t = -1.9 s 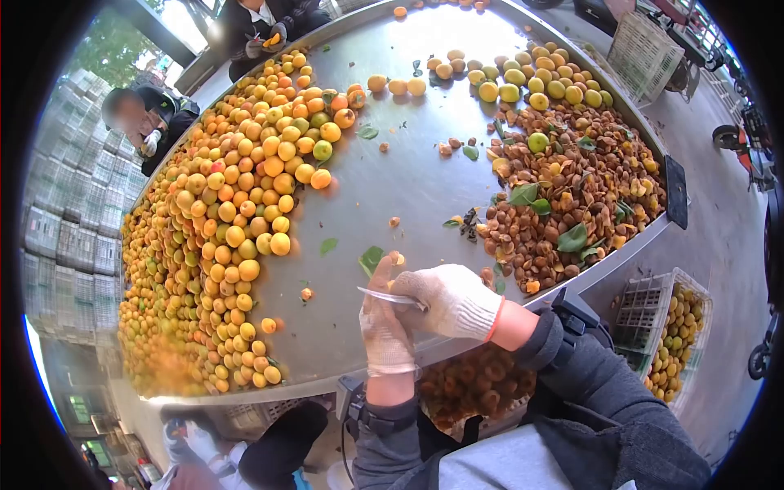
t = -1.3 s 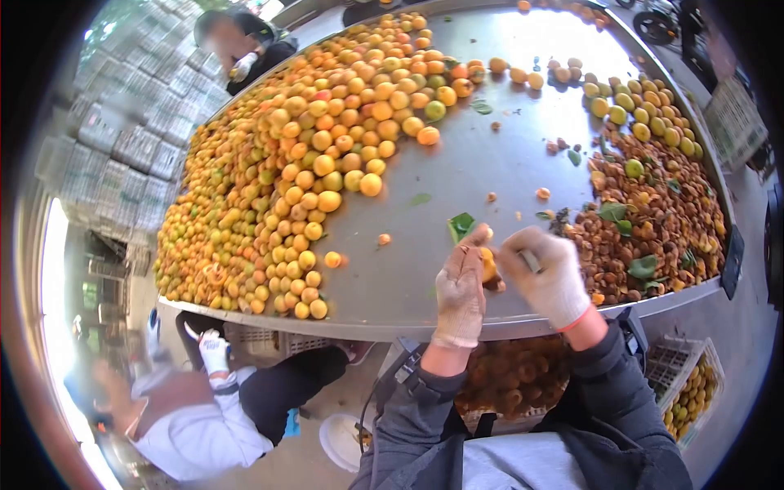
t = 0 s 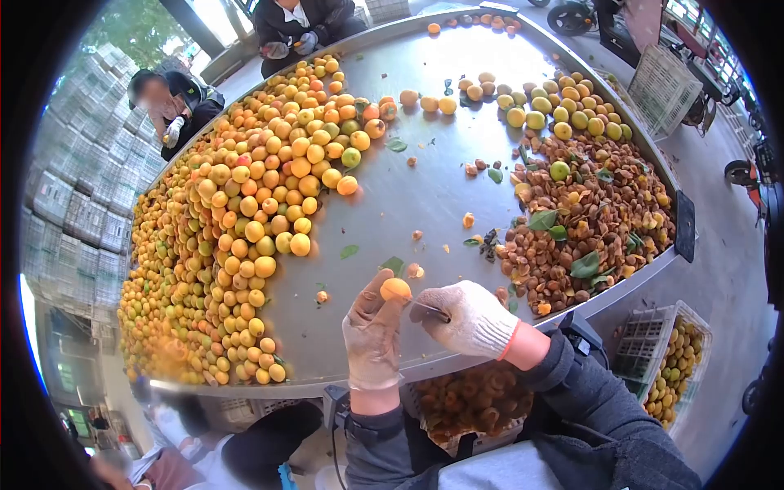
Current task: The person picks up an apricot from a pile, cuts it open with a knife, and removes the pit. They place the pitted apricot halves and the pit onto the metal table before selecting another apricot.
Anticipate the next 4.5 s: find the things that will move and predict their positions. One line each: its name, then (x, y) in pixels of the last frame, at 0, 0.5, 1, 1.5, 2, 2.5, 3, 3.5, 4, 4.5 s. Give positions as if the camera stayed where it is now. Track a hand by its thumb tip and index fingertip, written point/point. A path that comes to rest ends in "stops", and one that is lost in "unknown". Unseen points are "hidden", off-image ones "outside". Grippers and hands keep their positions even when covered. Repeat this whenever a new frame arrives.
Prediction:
curved knife with red handle: (434, 311) (431, 312) (437, 317) (473, 269) (466, 272) (528, 249) (514, 244) (502, 251) (527, 239) (553, 237)
small orange apricot: (396, 292) (404, 295) (405, 301) (404, 293) (415, 295) (430, 300) (439, 293) (441, 293) (447, 318) (457, 355)
left hand: (394, 297)/(387, 273) (407, 299)/(392, 275) (426, 311)/(404, 284) (414, 302)/(390, 272) (396, 294)/(398, 271) (420, 296)/(426, 280) (432, 291)/(437, 279) (423, 287)/(436, 274) (443, 298)/(448, 300) (478, 365)/(464, 337)
right hand: (431, 317)/(420, 313) (428, 318)/(414, 311) (431, 319)/(417, 312) (443, 308)/(435, 298) (436, 293)/(427, 289) (505, 226)/(502, 207) (494, 218)/(491, 206) (492, 219)/(490, 208) (532, 200)/(530, 191) (558, 196)/(555, 184)

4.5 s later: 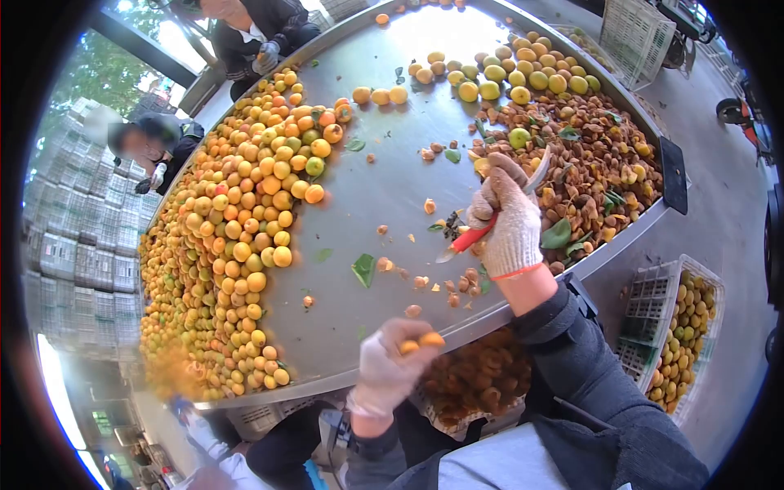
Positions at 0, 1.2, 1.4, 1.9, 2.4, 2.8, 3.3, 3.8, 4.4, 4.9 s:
curved knife with red handle: (500, 213) (509, 169) (466, 185) (391, 285) (384, 298) (390, 294) (402, 297) (396, 266) (443, 225) (465, 219)
orange apricot: (314, 194) (317, 197) (338, 206) (351, 267) (340, 280) (354, 281) (368, 285) (385, 275) (365, 279) (405, 283)
left hand: (440, 353)/(426, 325) (325, 195)/(313, 189) (339, 212)/(333, 198) (339, 272)/(341, 251) (330, 288)/(341, 267) (351, 284)/(350, 268) (390, 293)/(367, 269) (394, 290)/(375, 264) (367, 284)/(360, 262) (409, 286)/(401, 266)
right hand: (497, 169)/(493, 157) (499, 138)/(494, 127) (442, 172)/(436, 164) (385, 292)/(372, 280) (379, 307)/(364, 290) (385, 303)/(372, 288) (388, 303)/(385, 297) (384, 277)/(380, 257) (411, 235)/(401, 226) (447, 186)/(434, 180)

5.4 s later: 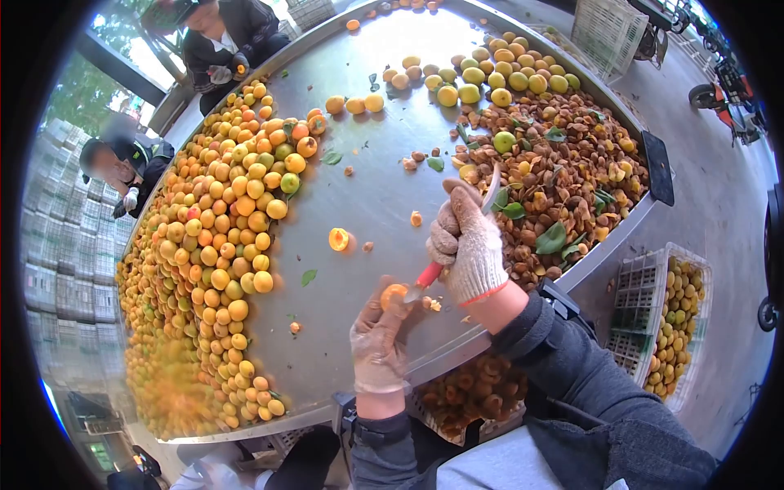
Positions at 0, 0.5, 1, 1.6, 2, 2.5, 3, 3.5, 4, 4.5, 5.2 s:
curved knife with red handle: (466, 233) (471, 231) (463, 226) (450, 211) (460, 197) (457, 193) (448, 203) (417, 266) (384, 319) (395, 316) (416, 262)
orange apricot: (394, 296) (403, 295) (369, 289) (311, 258) (359, 303) (449, 375) hidden hidden hidden hidden hidden
yellow-orange apricot: (262, 282) (262, 282) (262, 282) (262, 282) (262, 282) (262, 282) (272, 278) (322, 290) (341, 304) (364, 307) (337, 300)
left hand: (393, 301)/(387, 279) (394, 296)/(397, 277) (370, 294)/(358, 274) (325, 243)/(322, 239) (333, 235)/(330, 215) (427, 363)/(422, 332) (280, 278)/(265, 271) (304, 301)/(316, 273) (323, 310)/(340, 288) (383, 313)/(349, 289) (350, 307)/(321, 281)
right hand: (456, 193)/(445, 189) (458, 190)/(446, 181) (454, 186)/(444, 178) (421, 201)/(413, 193) (429, 186)/(421, 180) (432, 176)/(424, 172) (419, 199)/(412, 194) (394, 270)/(382, 267) (384, 324)/(372, 318) (386, 320)/(381, 313) (391, 303)/(387, 296)

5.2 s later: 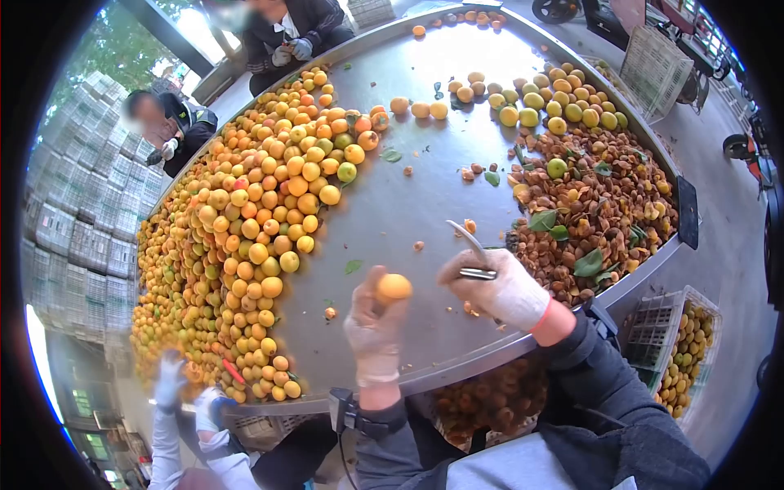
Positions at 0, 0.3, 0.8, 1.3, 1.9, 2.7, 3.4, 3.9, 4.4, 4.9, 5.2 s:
curved knife with red handle: (479, 263) (465, 278) (459, 304) (529, 248) (503, 245) (552, 232) (548, 228) (526, 223) (514, 226) (487, 248) (441, 304)
yellow-orange apricot: (393, 289) (433, 296) (388, 303) (438, 304) (440, 306) (487, 312) (368, 304) (467, 387) hidden hidden hidden
large yellow apricot: (272, 287) (272, 287) (272, 287) (272, 287) (272, 287) (272, 287) (272, 287) (272, 287) (269, 284) (348, 281) (393, 285)
left hand: (405, 298)/(380, 269) (436, 304)/(423, 279) (364, 298)/(382, 274) (415, 291)/(435, 281) (414, 292)/(437, 284) (483, 319)/(473, 301) (369, 305)/(367, 286) (459, 390)/(451, 352) (276, 290)/(270, 277) (351, 296)/(339, 265) (388, 298)/(387, 264)
right hand: (451, 298)/(445, 292) (440, 302)/(437, 288) (443, 305)/(443, 298) (498, 228)/(496, 215) (486, 221)/(483, 210) (532, 205)/(530, 192) (534, 197)/(530, 186) (510, 197)/(504, 188) (498, 203)/(489, 195) (466, 244)/(455, 240) (433, 305)/(425, 299)

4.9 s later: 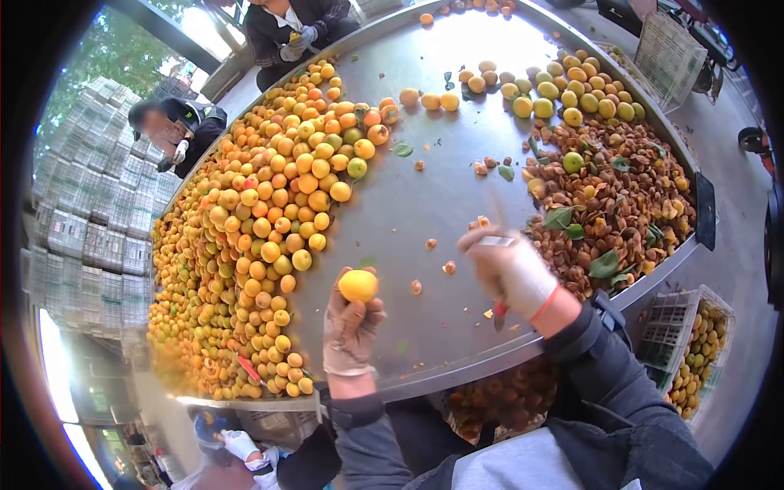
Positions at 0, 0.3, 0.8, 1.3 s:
curved knife with red handle: (499, 251) (451, 308) (449, 312) (452, 318)
large yellow apricot: (358, 285) (401, 290) (422, 301) (421, 303)
left hand: (360, 301)/(349, 268) (396, 304)/(396, 268) (430, 314)/(404, 280) (441, 312)/(409, 284)
right hand: (477, 247)/(466, 243) (443, 309)/(435, 303) (441, 317)/(434, 309) (444, 318)/(438, 311)

